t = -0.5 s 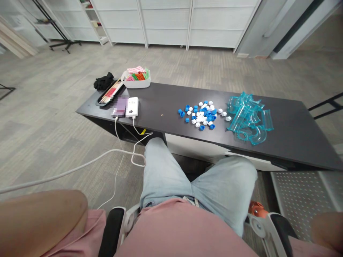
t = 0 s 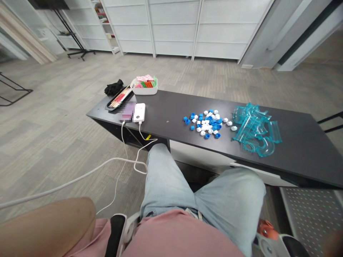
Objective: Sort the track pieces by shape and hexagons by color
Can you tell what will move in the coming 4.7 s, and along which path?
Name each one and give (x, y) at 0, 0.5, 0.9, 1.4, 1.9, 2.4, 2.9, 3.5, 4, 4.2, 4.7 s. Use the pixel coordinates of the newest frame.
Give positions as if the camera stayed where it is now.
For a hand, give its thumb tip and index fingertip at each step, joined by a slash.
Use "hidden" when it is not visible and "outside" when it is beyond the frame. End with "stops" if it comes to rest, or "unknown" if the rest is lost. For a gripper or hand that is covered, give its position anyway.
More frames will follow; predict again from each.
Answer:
straight teal track piece: (275, 132) (275, 132) (275, 132) (275, 132) (275, 132) (268, 132) (258, 129) (256, 128) stops
curved teal track piece: (267, 149) (267, 149) (267, 149) (267, 149) (267, 149) (254, 150) (245, 148) stops
pile of teal track pieces: (251, 126) (251, 126) (251, 126) (251, 126) (251, 126) (243, 125) (236, 124) (236, 123) stops

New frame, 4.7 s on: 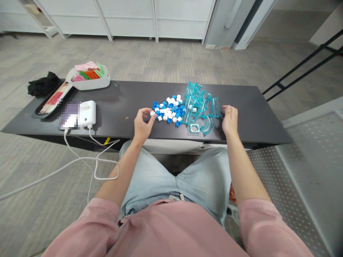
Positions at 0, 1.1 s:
white hexagon piece: (153, 114) (159, 124)
left hand: (155, 114)/(151, 111) (161, 128)/(161, 121)

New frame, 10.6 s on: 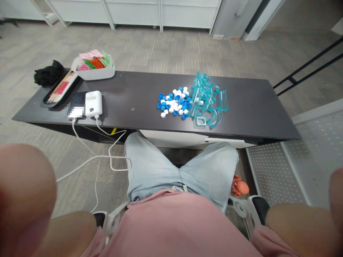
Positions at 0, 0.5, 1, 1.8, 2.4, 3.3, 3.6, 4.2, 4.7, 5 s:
straight teal track piece: (195, 105) (195, 105) (195, 105) (192, 96) (171, 92) (203, 102) (215, 101) (257, 98) (262, 95) (263, 95)

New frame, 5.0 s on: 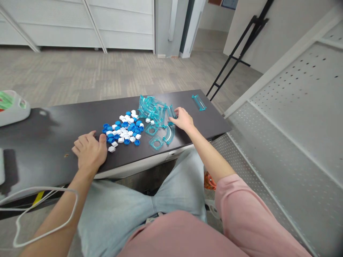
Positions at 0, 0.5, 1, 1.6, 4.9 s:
straight teal track piece: (172, 114) (181, 114) (182, 114) (182, 114) (210, 118)
curved teal track piece: (170, 136) (182, 135) (177, 134) stops
left hand: (101, 136)/(94, 133) (103, 136)/(94, 132) (161, 138)/(164, 131) (171, 125)/(174, 125) (99, 137)/(84, 132)
right hand: (170, 119)/(173, 113) (181, 119)/(184, 113) (179, 118)/(180, 116) (179, 117)/(180, 117) (209, 123)/(210, 118)

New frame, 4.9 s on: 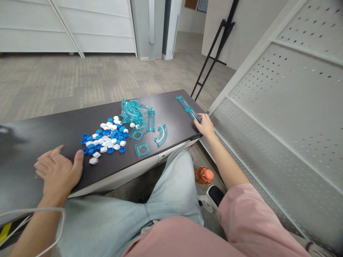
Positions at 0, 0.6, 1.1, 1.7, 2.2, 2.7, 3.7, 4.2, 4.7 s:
straight teal track piece: (183, 104) (186, 105) (183, 109) (180, 113) (179, 114) (182, 114) (185, 117) stops
straight teal track piece: (195, 116) (200, 120) (199, 121) (200, 122) (201, 126) (197, 118) (191, 116) (192, 114) (185, 103)
left hand: (78, 150)/(60, 146) (78, 150)/(61, 146) (78, 149)/(61, 142) (101, 152)/(89, 142) (190, 127)/(190, 117) (185, 126)/(187, 123) (186, 125)/(185, 117) (175, 138)/(177, 126) (54, 150)/(43, 146)
right hand: (195, 120)/(195, 116) (201, 118)/(200, 117) (201, 122)/(198, 119) (204, 122)/(198, 122) (205, 126)/(199, 126) (197, 121)/(198, 116) (190, 119)/(192, 114) (190, 121)/(189, 115) (188, 110)/(183, 109)

